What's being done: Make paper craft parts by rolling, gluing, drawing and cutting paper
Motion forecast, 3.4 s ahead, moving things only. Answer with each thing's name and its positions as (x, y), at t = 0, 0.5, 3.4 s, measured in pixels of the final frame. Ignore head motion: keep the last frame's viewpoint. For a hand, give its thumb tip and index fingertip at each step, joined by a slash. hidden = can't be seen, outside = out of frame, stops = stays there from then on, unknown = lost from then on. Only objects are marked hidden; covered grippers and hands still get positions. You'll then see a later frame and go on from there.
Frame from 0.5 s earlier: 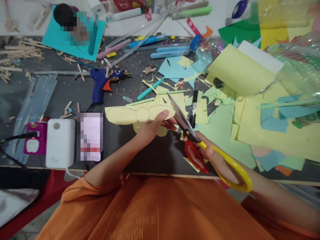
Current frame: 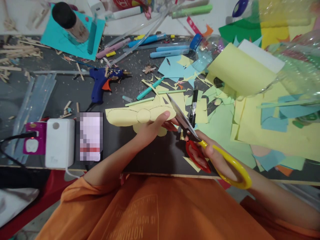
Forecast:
yellow paper with drawn petal outline: (142, 115) (142, 106) (161, 98)
left hand: (171, 110)/(176, 127) (170, 109)/(175, 123) (170, 108)/(166, 123)

